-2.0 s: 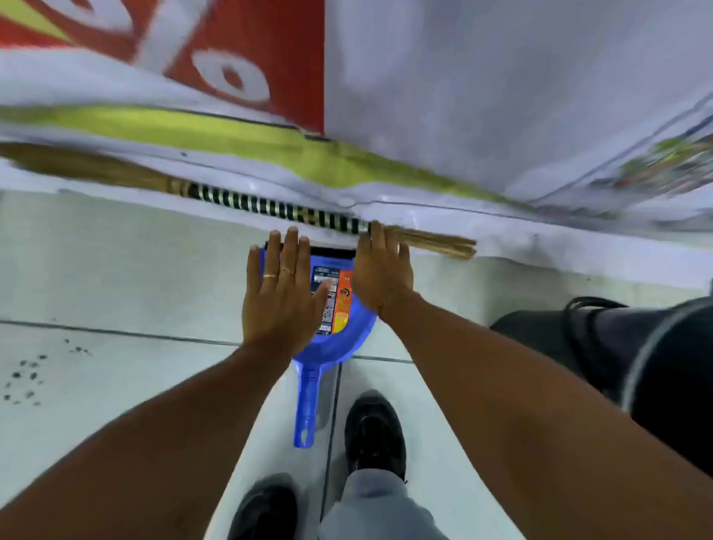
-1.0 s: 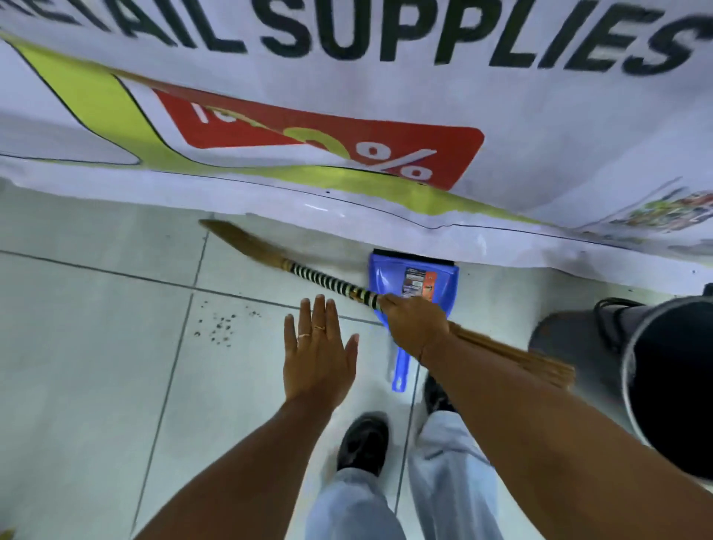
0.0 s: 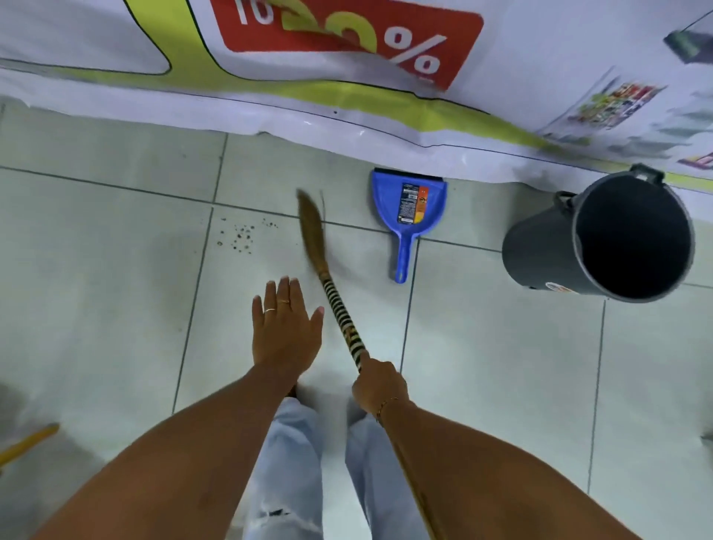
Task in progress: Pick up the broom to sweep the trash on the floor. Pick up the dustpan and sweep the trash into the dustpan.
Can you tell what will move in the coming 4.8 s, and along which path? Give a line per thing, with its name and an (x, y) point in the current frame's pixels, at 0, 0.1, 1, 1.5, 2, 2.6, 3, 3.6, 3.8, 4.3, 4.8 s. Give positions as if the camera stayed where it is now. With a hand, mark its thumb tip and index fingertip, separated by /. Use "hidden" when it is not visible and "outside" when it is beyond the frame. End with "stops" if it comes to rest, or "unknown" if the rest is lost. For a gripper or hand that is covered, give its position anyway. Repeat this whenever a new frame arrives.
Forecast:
straw broom with striped handle: (350, 332) (326, 325) (227, 138) (258, 121) (314, 150) (242, 318) (166, 370) (230, 289) (400, 221) (480, 221) (445, 228)
small brown trash crumbs: (242, 236) (242, 236) (242, 236) (242, 236) (221, 214) (139, 233) (189, 244) (203, 238) stops
left hand: (319, 305)/(289, 275) (295, 297)/(265, 267) (209, 209)/(180, 187) (246, 172)/(214, 162) (264, 181)/(234, 179) (162, 280)/(144, 251) (96, 325)/(80, 296) (170, 268)/(147, 242) (310, 241)/(287, 210) (415, 255)/(390, 241) (398, 248)/(370, 225)
right hand: (361, 373)/(363, 355) (338, 368)/(341, 352) (268, 164)/(275, 159) (305, 137)/(302, 142) (401, 185)/(372, 178) (283, 353)/(290, 343) (216, 386)/(232, 388) (291, 337)/(301, 330) (424, 283)/(426, 294) (476, 262)/(484, 282) (436, 252)/(442, 249)

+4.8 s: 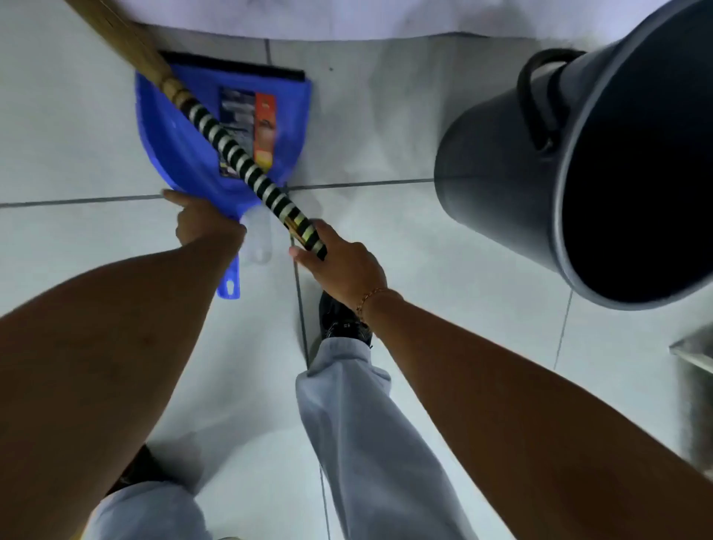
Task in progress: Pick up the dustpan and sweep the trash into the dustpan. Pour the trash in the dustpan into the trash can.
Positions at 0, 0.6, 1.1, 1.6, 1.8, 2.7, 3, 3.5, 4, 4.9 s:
straw broom with striped handle: (284, 209) outside outside outside outside (79, 333) (99, 338) outside outside (566, 359)
blue plastic dustpan: (223, 156) outside outside outside outside outside outside outside outside outside
left hand: (239, 230)/(166, 200) outside outside outside outside outside outside outside outside outside
right hand: (289, 251)/(312, 225) (47, 277)/(32, 224) outside outside outside/(4, 323) (97, 350)/(83, 316) (116, 360)/(107, 323) (22, 447)/outside outside/(15, 507) (591, 436)/(566, 366)

